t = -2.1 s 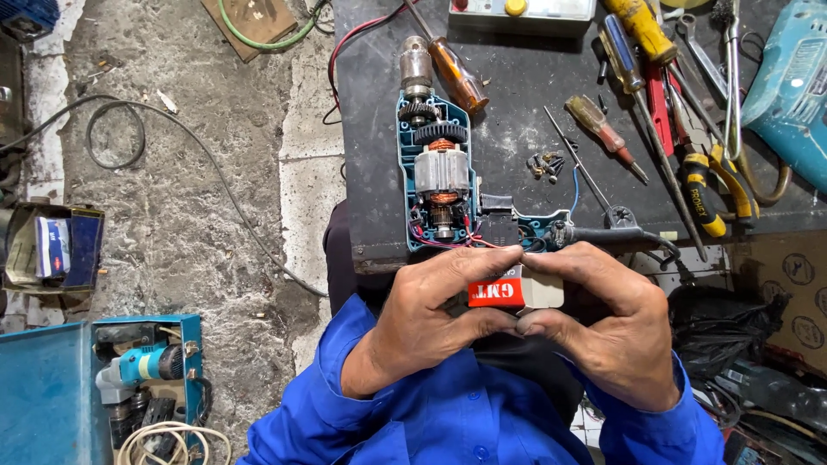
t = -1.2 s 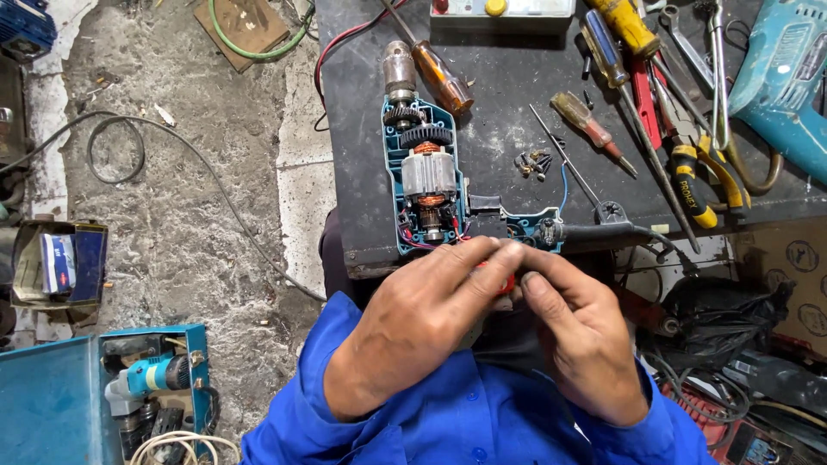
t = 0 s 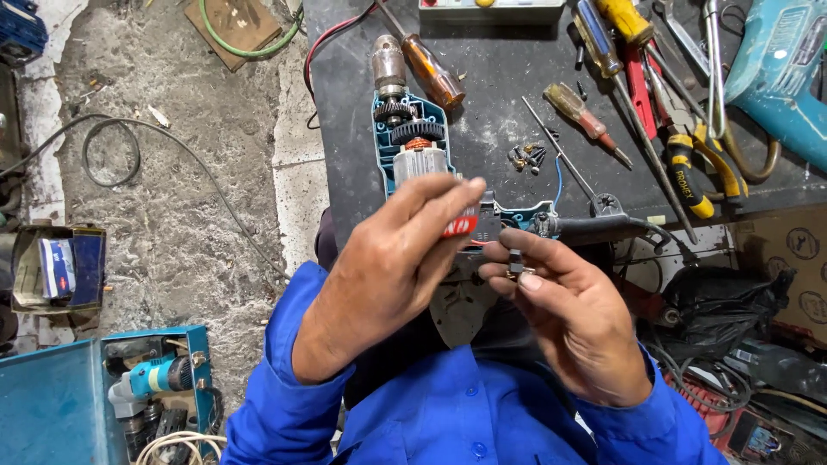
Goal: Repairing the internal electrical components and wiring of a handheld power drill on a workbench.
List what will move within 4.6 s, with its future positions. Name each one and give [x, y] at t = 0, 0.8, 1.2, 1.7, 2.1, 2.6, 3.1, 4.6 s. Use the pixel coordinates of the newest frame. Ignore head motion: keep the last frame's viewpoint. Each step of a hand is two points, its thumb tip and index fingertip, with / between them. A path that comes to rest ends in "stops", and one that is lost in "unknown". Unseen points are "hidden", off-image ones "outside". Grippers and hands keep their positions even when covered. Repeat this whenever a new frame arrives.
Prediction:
red GMT carbon brush box: [459, 222] [490, 141] stops
small carbon brush with spring: [518, 269] hidden hidden [525, 167] [525, 168] [531, 180] [532, 186] [511, 280]
small carbon brush with spring: [514, 258] hidden hidden [530, 167] [523, 171] stops
left hand: [463, 235]/[479, 183] [431, 175]/[435, 140] [375, 197]/[362, 175] [371, 197]/[362, 184] [373, 198]/[364, 187] [373, 201]/[364, 190] [377, 201]/[366, 191] [508, 292]/[509, 286]
right hand: [523, 281]/[505, 235] [599, 186]/[590, 163] [557, 175]/[537, 159] [534, 171]/[531, 156] [528, 174]/[529, 148] [541, 177]/[542, 154] [541, 186]/[545, 166] [518, 289]/[514, 275]

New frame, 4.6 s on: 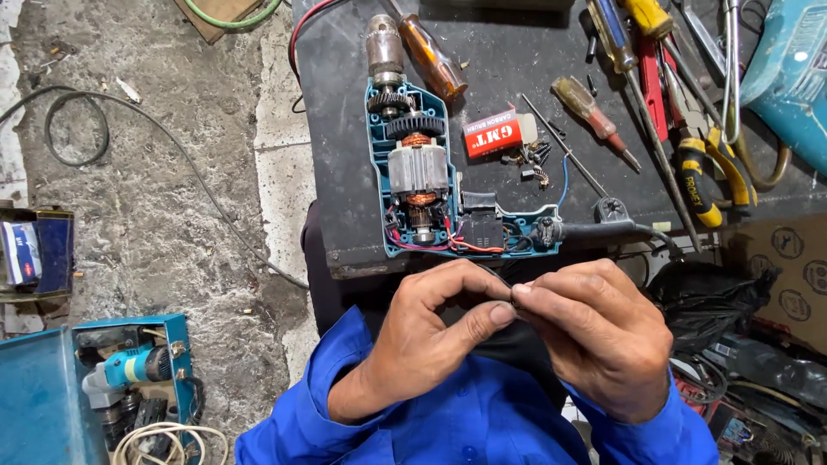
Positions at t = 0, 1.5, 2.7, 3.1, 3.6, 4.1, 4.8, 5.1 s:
right hand: [521, 305]/[518, 291] [528, 315]/[516, 301] [524, 306]/[527, 301] [522, 311]/[522, 293] [522, 304]/[522, 297] [526, 317]/[528, 293] [525, 315]/[528, 301] [530, 312]/[539, 299]

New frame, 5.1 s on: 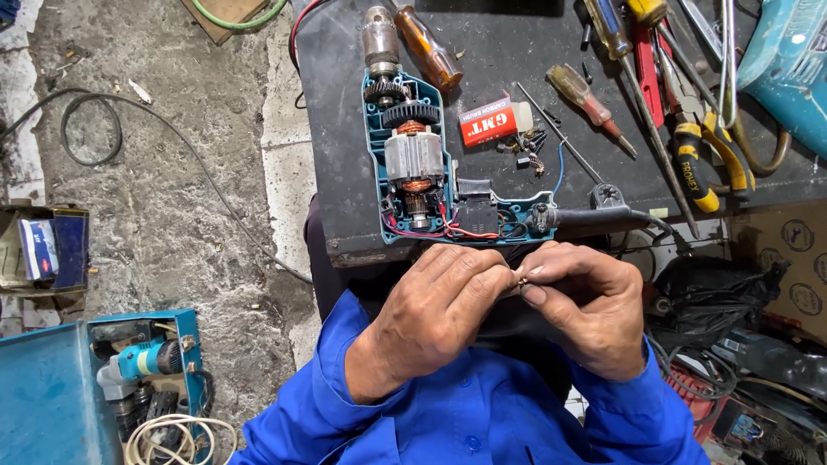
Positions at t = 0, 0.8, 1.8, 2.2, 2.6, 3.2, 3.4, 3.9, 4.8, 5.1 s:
small carbon brush with spring: [521, 282] [525, 277] [526, 271] [517, 289] [515, 291] [520, 287] [521, 286] [519, 279] [508, 282] [503, 289]
left hand: [503, 285]/[508, 277] [510, 287]/[510, 273] [511, 277]/[521, 257] [513, 285]/[513, 284] [506, 287]/[509, 283] [508, 283]/[510, 280] [508, 286]/[511, 283] [503, 282]/[504, 282] stops
right hand: [525, 292]/[533, 279] [538, 281]/[538, 266] [530, 275]/[552, 276] [519, 289]/[551, 291] [517, 295]/[551, 300] [518, 295]/[546, 300] [525, 296]/[561, 291] [524, 287]/[552, 277] [515, 282]/[517, 272] [521, 288]/[513, 278]

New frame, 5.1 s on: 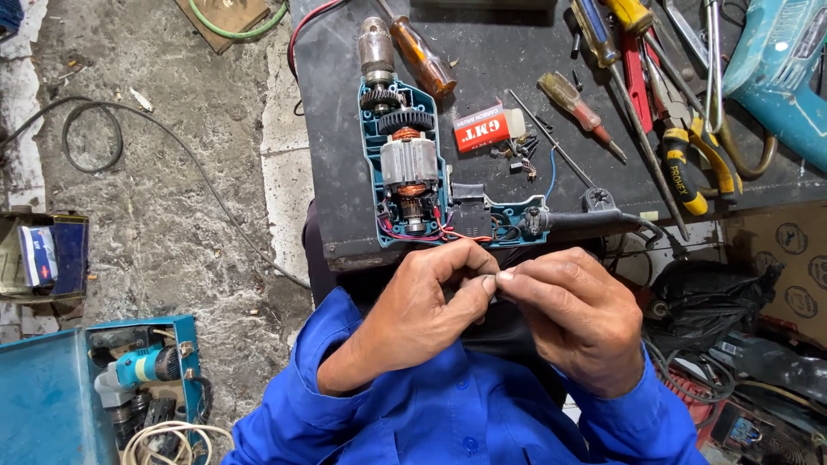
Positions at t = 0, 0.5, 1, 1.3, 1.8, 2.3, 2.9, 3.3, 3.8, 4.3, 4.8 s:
small carbon brush with spring: [495, 291] [504, 282] [505, 279] [508, 278] [512, 280] [512, 277] [512, 279] [512, 281] stops
left hand: [492, 281]/[493, 289] [490, 281]/[489, 289] [497, 276]/[502, 281] [497, 278]/[504, 278] [502, 278]/[503, 282] [509, 285]/[514, 274] [507, 281]/[505, 286] [505, 284]/[508, 286] [505, 282]/[506, 283] [513, 286]/[517, 281] [507, 282]/[509, 284]
right hand: [512, 289]/[504, 280] [513, 287]/[508, 273] [517, 277]/[513, 265] [517, 275]/[514, 263] [517, 288]/[519, 268] [523, 276]/[519, 267] [519, 291]/[516, 284] [512, 298]/[515, 284] [519, 295]/[525, 263] [522, 294]/[526, 294] [526, 287]/[519, 271]

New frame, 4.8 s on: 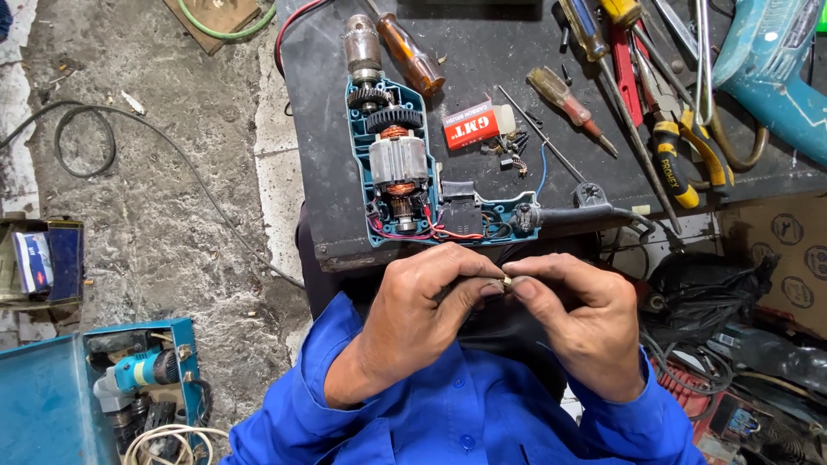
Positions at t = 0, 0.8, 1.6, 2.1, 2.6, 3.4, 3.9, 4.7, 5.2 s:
small carbon brush with spring: [507, 283] [505, 281] [514, 284] [515, 287] [509, 280] [520, 278] [515, 280] [504, 291] [498, 312]
left hand: [496, 280]/[499, 281] [497, 282]/[497, 280] [507, 284]/[506, 280] [503, 286]/[508, 287] [502, 284]/[505, 278] [512, 287]/[513, 277] [505, 283]/[509, 279] [496, 283]/[505, 281] [500, 299]/[505, 289]
right hand: [517, 284]/[510, 268] [520, 290]/[519, 280] [518, 288]/[520, 274] [516, 292]/[521, 276] [513, 278]/[515, 261] [523, 278]/[511, 269] [517, 278]/[516, 271] [528, 277]/[517, 272] [514, 305]/[506, 288]

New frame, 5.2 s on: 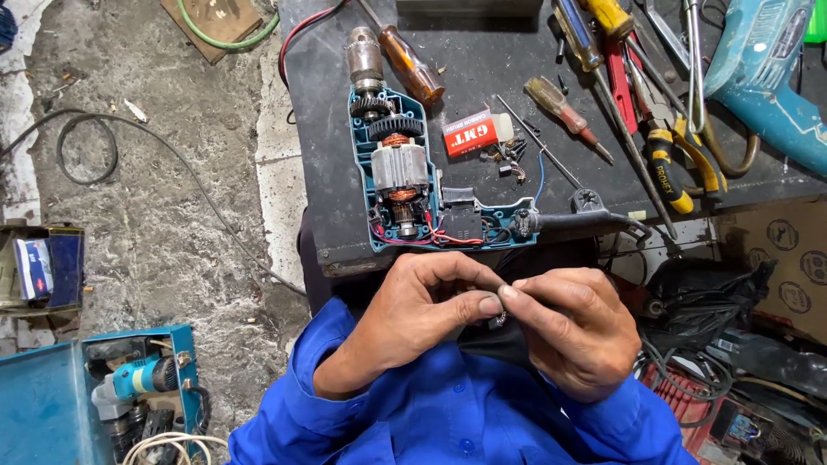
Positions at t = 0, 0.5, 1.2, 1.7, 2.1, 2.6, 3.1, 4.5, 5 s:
small carbon brush with spring: [499, 315] [502, 299] [491, 291] [485, 288] [485, 287] [489, 280] [490, 276] [492, 299] [488, 289]
left hand: [501, 303]/[505, 293] [496, 285]/[500, 286] [484, 289]/[490, 285] [477, 290]/[485, 290] [478, 282]/[485, 292] [484, 282]/[489, 278] [488, 284]/[493, 275] [489, 301]/[485, 298] [477, 290]/[477, 291]
right hand: [514, 309]/[506, 291] [505, 282]/[508, 273] [492, 296]/[493, 279] [493, 287]/[490, 279] [498, 283]/[490, 273] [498, 283]/[492, 275] [500, 280]/[496, 273] [498, 300]/[499, 293] [494, 294]/[493, 284]

